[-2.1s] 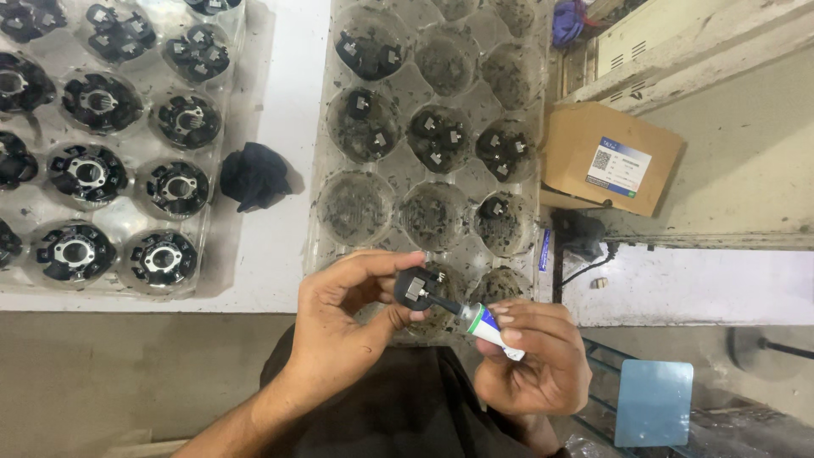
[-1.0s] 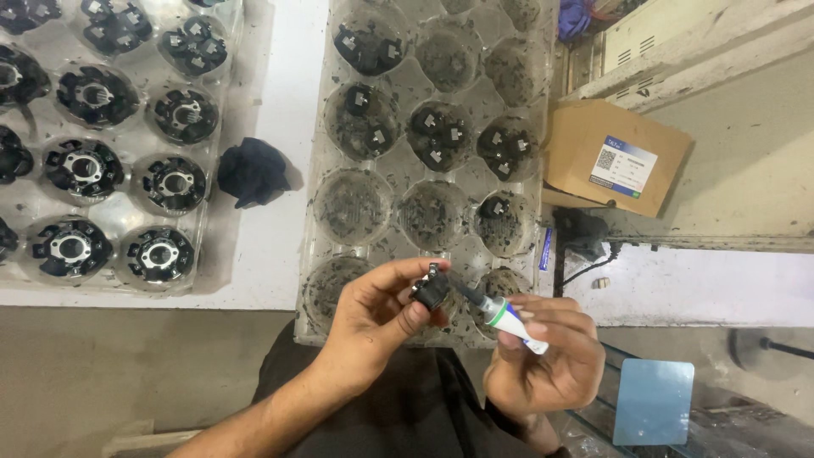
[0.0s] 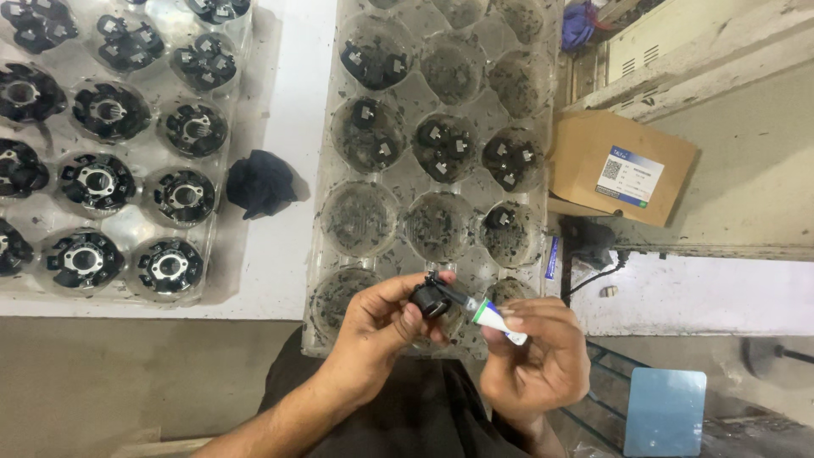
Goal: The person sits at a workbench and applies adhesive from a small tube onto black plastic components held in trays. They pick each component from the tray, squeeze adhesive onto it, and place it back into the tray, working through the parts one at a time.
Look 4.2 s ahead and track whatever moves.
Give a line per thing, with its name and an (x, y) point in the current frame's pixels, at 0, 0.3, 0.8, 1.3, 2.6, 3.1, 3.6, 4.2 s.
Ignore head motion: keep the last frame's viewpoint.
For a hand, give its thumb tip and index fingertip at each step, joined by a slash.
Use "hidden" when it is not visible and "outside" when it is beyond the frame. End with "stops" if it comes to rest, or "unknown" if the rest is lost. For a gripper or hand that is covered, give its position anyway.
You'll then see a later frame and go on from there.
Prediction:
white adhesive tube with black nozzle: (490, 317) (524, 317) (507, 326) (497, 315) (486, 362) (492, 363) (488, 354) (501, 340)
small black plastic component: (431, 298) (337, 148) (347, 144) hidden (349, 146) stops
small black plastic component: (383, 150) (383, 150) (383, 150) (387, 151) (414, 319) (418, 315) (418, 301) (442, 312)
left hand: (421, 310)/(443, 276) (353, 168)/(337, 135) (359, 157)/(333, 144) (371, 159)/(391, 138) (417, 329)/(422, 275) (426, 334)/(430, 276) (427, 326)/(430, 267) (438, 331)/(452, 286)
right hand: (491, 317)/(520, 318) (524, 326)/(556, 326) (503, 336)/(535, 331) (497, 323)/(522, 318) (482, 376)/(520, 372) (486, 377)/(520, 373) (485, 367)/(517, 363) (499, 350)/(533, 351)

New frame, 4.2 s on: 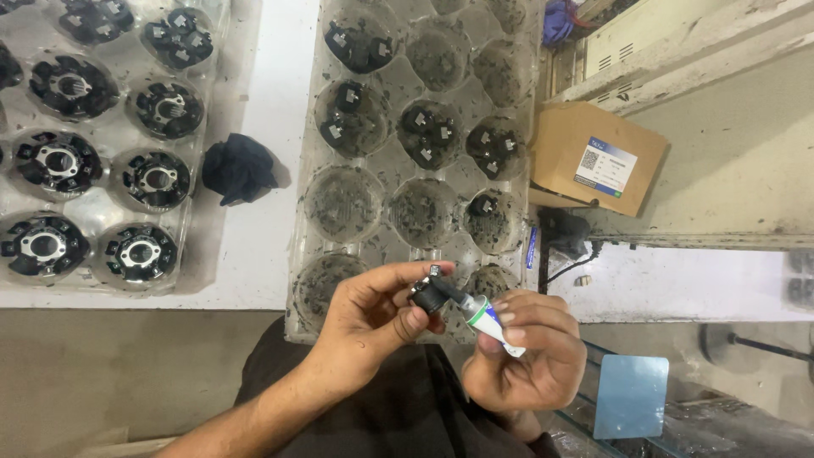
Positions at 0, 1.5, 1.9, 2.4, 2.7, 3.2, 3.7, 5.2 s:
white adhesive tube with black nozzle: (487, 319) (507, 312) (508, 295) (540, 324) (583, 316) (526, 283) (496, 331) (488, 338)
small black plastic component: (430, 293) (369, 135) stops
small black plastic component: (380, 50) (380, 50) (380, 50) (382, 36) (383, 29) (404, 207) (422, 295) (402, 292)
left hand: (424, 313)/(439, 269) (359, 150)/(367, 123) (358, 137)/(367, 106) (369, 63)/(376, 51) (378, 54)/(384, 10) (404, 234)/(411, 181) (416, 315)/(437, 267) (395, 305)/(409, 264)
right hand: (486, 328)/(518, 329) (508, 322)/(537, 319) (502, 307)/(535, 307) (529, 324)/(560, 335) (577, 330)/(607, 322) (529, 293)/(548, 289) (495, 337)/(525, 334) (478, 343)/(512, 343)

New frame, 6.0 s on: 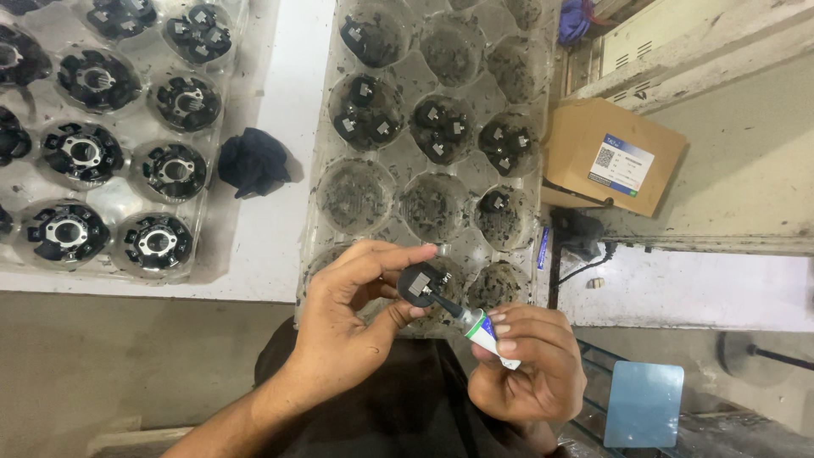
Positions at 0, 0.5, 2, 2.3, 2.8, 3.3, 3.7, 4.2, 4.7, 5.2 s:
white adhesive tube with black nozzle: (483, 332) (481, 333) (498, 332) (494, 324) (487, 317) (510, 312) (515, 297) (493, 314) (493, 327) (495, 324)
small black plastic component: (421, 284) (415, 281) (392, 29) stops
small black plastic component: (354, 33) (354, 33) hidden hidden hidden (368, 19) (367, 104) (420, 263) (439, 288) (449, 294)
left hand: (412, 308)/(433, 252) (419, 309)/(426, 253) (390, 50)/(377, 20) (363, 42)/(367, 14) (343, 58)/(347, 37) (361, 44)/(360, 10) (372, 139)/(373, 80) (422, 291)/(427, 239) (431, 309)/(450, 264) (431, 309)/(457, 281)
right hand: (476, 334)/(511, 336) (473, 335)/(507, 336) (490, 340)/(519, 341) (488, 330)/(514, 329) (481, 326)/(508, 323) (506, 321)/(540, 311) (504, 302)/(536, 306) (487, 324)/(518, 326) (489, 336)/(518, 339) (490, 332)/(522, 335)

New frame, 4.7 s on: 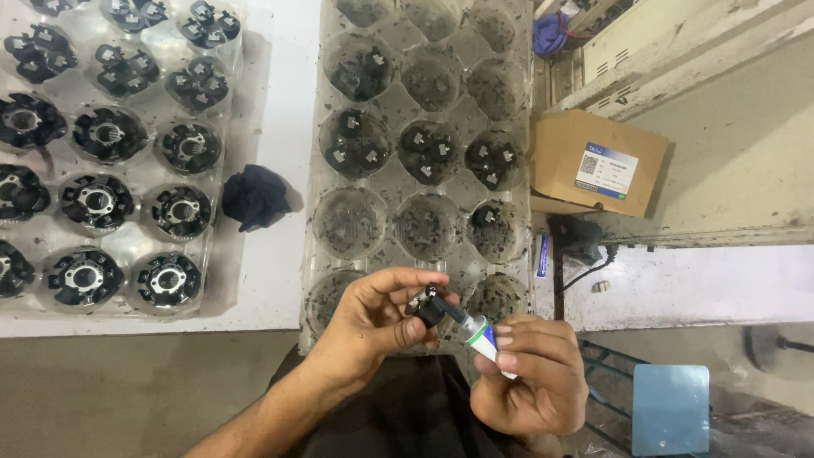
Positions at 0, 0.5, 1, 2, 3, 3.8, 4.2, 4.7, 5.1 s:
white adhesive tube with black nozzle: (483, 340) (486, 337) (481, 330) (472, 337) (477, 335) (515, 360) (546, 359) (619, 345) (644, 338)
small black plastic component: (426, 307) (437, 311) (432, 308) (414, 296) (415, 290) (336, 59) (342, 55) stops
small black plastic component: hidden hidden hidden hidden hidden hidden hidden (327, 76) (537, 273)
left hand: (425, 327)/(441, 281) (426, 327)/(450, 297) (415, 317)/(447, 295) (409, 313)/(418, 271) (416, 315)/(421, 265) (326, 73)/(326, 49) (348, 80)/(330, 67) (362, 78)/(336, 77) (541, 290)/(525, 256)
right hand: (480, 349)/(508, 350) (481, 345)/(512, 346) (483, 327)/(505, 335) (466, 338)/(496, 345) (471, 330)/(499, 339) (507, 363)/(536, 367) (538, 360)/(567, 364) (613, 347)/(644, 349) (635, 345)/(666, 342)

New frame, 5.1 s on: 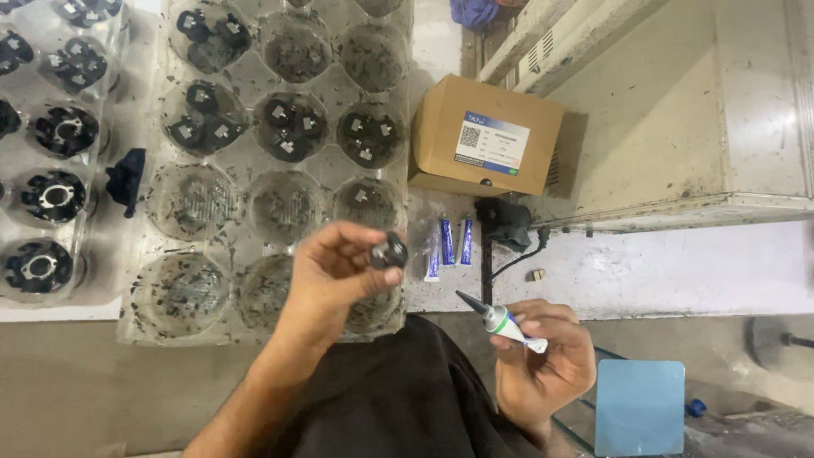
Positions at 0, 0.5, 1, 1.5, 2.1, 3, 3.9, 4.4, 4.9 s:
white adhesive tube with black nozzle: (505, 324) (527, 342) (533, 349) (536, 354) (559, 353) (535, 335) (514, 327) (451, 310) (374, 296)
small black plastic component: (388, 252) (462, 308) (475, 319) (473, 321) (485, 322) (481, 318) (199, 56) (211, 48) (211, 48)
left hand: (391, 271)/(375, 233) (465, 324)/(464, 282) (470, 334)/(478, 294) (474, 339)/(474, 295) (487, 344)/(485, 299) (473, 332)/(484, 300) (212, 66)/(176, 53) (235, 61)/(192, 72) (197, 94)/(160, 74)
right hand: (493, 332)/(529, 329) (518, 346)/(552, 346) (523, 345)/(554, 352) (524, 349)/(555, 358) (543, 350)/(577, 354) (529, 328)/(558, 336) (505, 331)/(533, 330) (445, 315)/(469, 311) (371, 302)/(389, 296)

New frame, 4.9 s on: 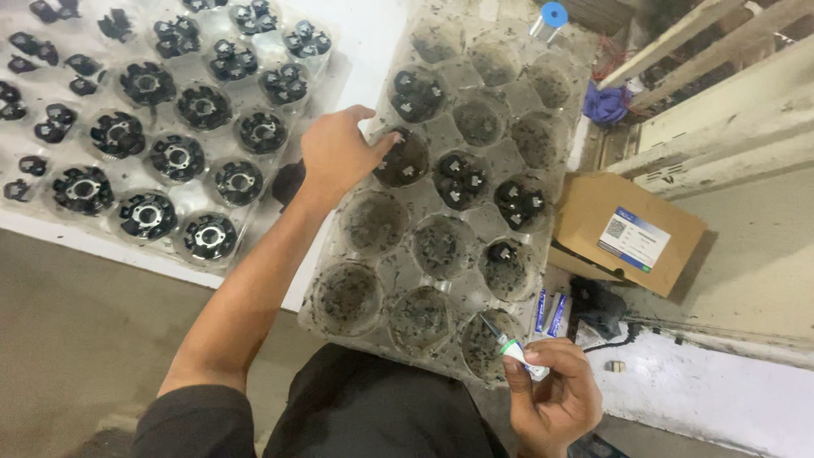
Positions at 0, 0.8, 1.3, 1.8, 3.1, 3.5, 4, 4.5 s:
white adhesive tube with black nozzle: (515, 352) (341, 376) outside outside (39, 189) outside outside outside
small black plastic component: hidden hidden hidden hidden (151, 45) outside outside outside
left hand: (391, 138)/(367, 116) (164, 371)/(151, 361) outside outside (151, 59)/(146, 28) outside outside outside
right hand: (509, 357)/(534, 358) (343, 386)/(351, 372) outside (4, 280)/outside (33, 198)/(42, 193) outside outside outside

